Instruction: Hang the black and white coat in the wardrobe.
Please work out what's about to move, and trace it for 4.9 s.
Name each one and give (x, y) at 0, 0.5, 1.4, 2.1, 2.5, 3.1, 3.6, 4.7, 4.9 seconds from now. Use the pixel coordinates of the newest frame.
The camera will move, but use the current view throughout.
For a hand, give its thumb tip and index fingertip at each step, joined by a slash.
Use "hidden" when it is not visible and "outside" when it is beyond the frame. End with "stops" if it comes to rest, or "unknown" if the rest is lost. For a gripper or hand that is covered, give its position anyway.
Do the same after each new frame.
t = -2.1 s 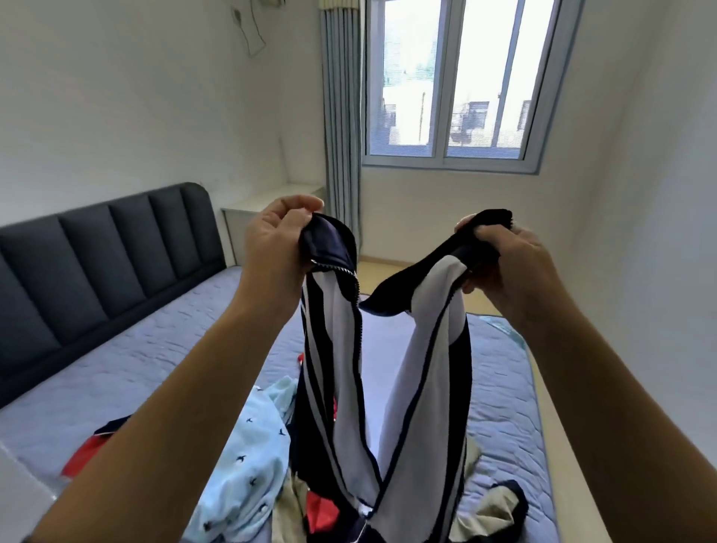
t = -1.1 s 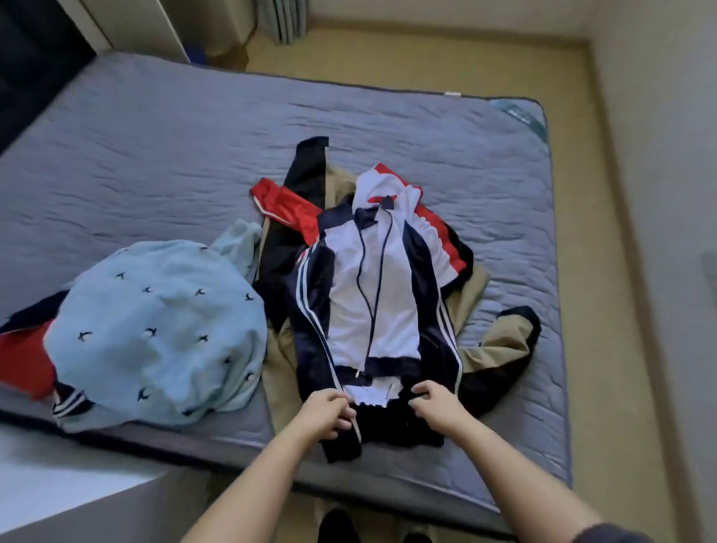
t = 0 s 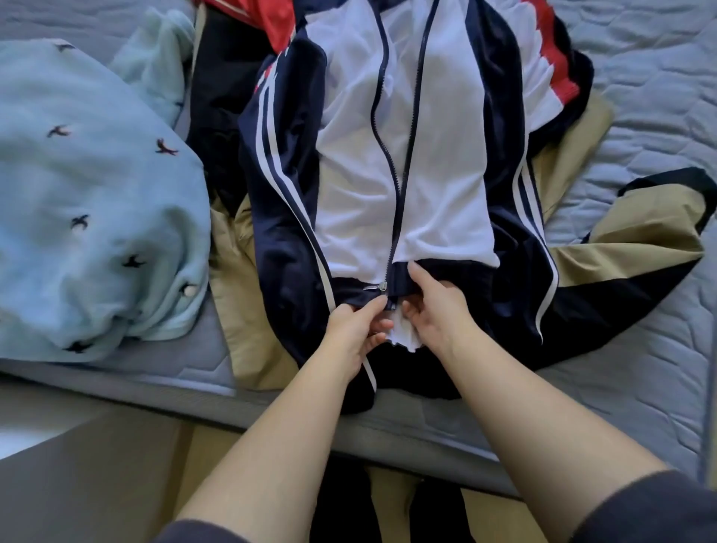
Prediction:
black and white zip jacket: (398, 168) (404, 166) (402, 168) (406, 176) (408, 182) (407, 183) (402, 184) (394, 172) (396, 170)
left hand: (387, 297)/(386, 304) (394, 295)/(392, 301) (390, 287)/(394, 294) (396, 294)/(390, 306) (403, 295)/(403, 298) (408, 296)/(399, 319) (403, 299)/(390, 324) (392, 285)/(369, 300) (405, 264)/(393, 273)
right hand: (408, 265)/(411, 275) (429, 280)/(432, 284) (419, 275)/(417, 278) (424, 307)/(417, 304) (422, 308)/(424, 309) (436, 294)/(446, 296) (427, 306)/(432, 300) (442, 240)/(449, 254) (449, 232)/(456, 246)

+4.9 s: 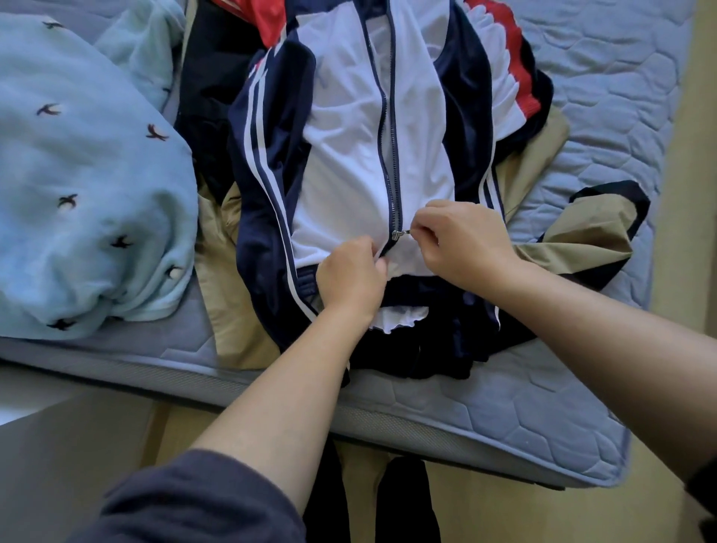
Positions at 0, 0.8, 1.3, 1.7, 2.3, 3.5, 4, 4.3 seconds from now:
black and white zip jacket: (375, 168) (364, 181) (359, 188) (358, 207) (372, 241) hidden hidden hidden
left hand: (381, 253)/(369, 261) (376, 229)/(367, 234) (360, 238)/(353, 240) (369, 243)/(358, 241) (368, 107)/(361, 116) unknown
right hand: (419, 225)/(425, 238) (419, 190)/(410, 198) (387, 224)/(384, 226) (391, 190)/(383, 191) (402, 186)/(393, 195) unknown

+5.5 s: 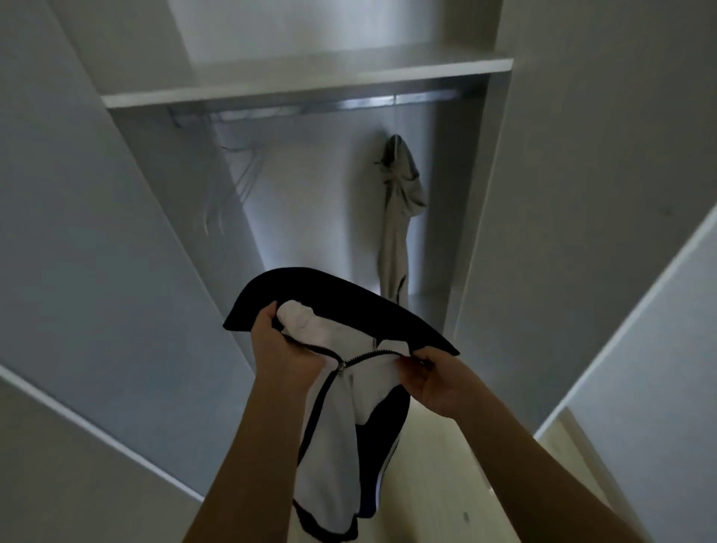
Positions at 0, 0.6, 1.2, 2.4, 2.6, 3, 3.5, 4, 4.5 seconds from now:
black and white zip jacket: (345, 392) (264, 281) (228, 251) (246, 263) (253, 280) (280, 291) (282, 283) (281, 278) (304, 280)
white wire hanger: (237, 185) (237, 185) (237, 185) (300, 223) (319, 227) (315, 197) (320, 240) (327, 263) (349, 257)
left hand: (287, 297)/(304, 291) (206, 232)/(221, 226) (175, 211)/(188, 205) (211, 209)/(225, 208) (233, 212)/(245, 221) (269, 221)/(284, 227) (248, 198)/(259, 198) (231, 190)/(234, 197) (260, 196)/(268, 199)
right hand: (409, 357)/(402, 357) (318, 237)/(319, 240) (224, 177)/(225, 180) (281, 198)/(283, 204) (310, 201)/(313, 213) (326, 190)/(315, 202) (332, 256)/(326, 266) (334, 265)/(334, 274) (333, 248)/(337, 259)

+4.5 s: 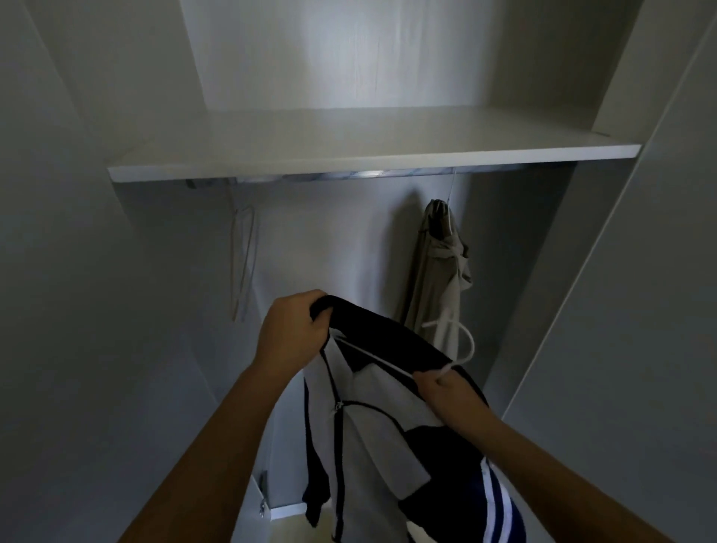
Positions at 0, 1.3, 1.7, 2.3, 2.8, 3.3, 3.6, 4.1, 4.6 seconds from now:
black and white zip jacket: (392, 437) (423, 397) (438, 389) (454, 373) (443, 361) (388, 303) (397, 278) (402, 287) (407, 292)
white wire hanger: (426, 375) (476, 276) (508, 255) (506, 248) (431, 247) (388, 221) (394, 186) (395, 206) (397, 207)
left hand: (323, 306)/(334, 311) (328, 278)/(338, 273) (381, 335)/(368, 334) (373, 278)/(374, 271) (356, 274)/(359, 275) (349, 240)/(346, 242) (347, 210)/(345, 208) (355, 234)/(353, 224) (357, 237)/(353, 223)
right hand: (416, 373)/(432, 399) (458, 277)/(466, 299) (484, 253)/(497, 275) (482, 249)/(491, 270) (417, 252)/(422, 269) (379, 225)/(380, 240) (385, 190)/(387, 205) (402, 220)/(398, 208) (409, 290)/(407, 291)

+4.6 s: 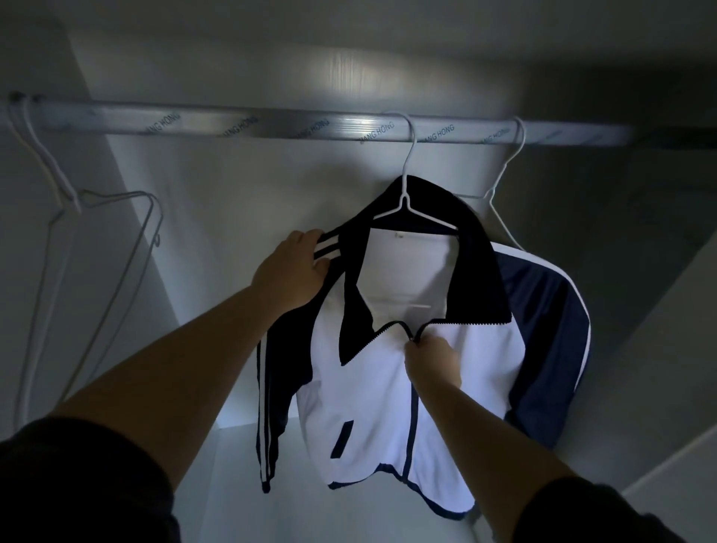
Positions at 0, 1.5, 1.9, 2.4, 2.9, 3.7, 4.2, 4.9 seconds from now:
black and white zip jacket: (414, 358) (422, 355) (425, 363) (400, 359) (400, 356) (450, 358) (471, 328) (428, 324)
white wire hanger: (404, 199) (404, 199) (404, 199) (404, 199) (392, 190) (446, 176) (447, 189) (434, 196)
khaki hooded coat on a hanger: (614, 274) (614, 274) (614, 274) (614, 274) (526, 293) (537, 356) (572, 303) (572, 303)
left hand: (325, 255)/(321, 229) (363, 400)/(353, 392) (388, 396)/(379, 406) (361, 394)/(354, 390) (456, 265)/(380, 248) (480, 292)/(449, 251) (416, 255)/(412, 273) (401, 275)/(405, 270)
right hand: (416, 348)/(412, 350) (410, 373)/(407, 381) (408, 330)/(406, 338) (397, 283)/(386, 296) (486, 332)/(468, 327) (580, 294)/(568, 252) (493, 284)/(490, 261) (512, 351)/(507, 327)

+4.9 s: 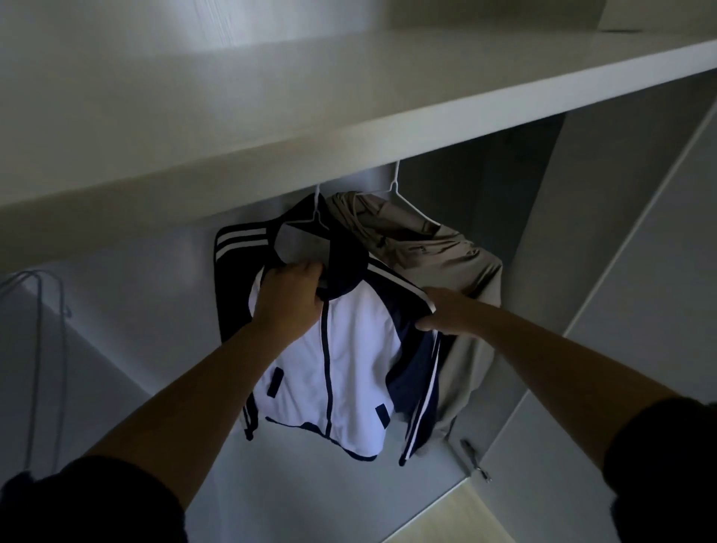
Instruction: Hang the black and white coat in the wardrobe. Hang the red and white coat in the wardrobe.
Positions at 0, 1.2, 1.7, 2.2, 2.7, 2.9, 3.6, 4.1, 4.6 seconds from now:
black and white zip jacket: (336, 336) (372, 337) (453, 505) hidden hidden hidden hidden hidden hidden
khaki hooded coat on a hanger: (443, 280) (442, 291) (591, 475) hidden hidden hidden hidden hidden hidden
left hand: (311, 290)/(312, 284) (390, 273)/(379, 267) outside unknown
right hand: (418, 322)/(413, 300) (461, 356)/(463, 324) outside unknown

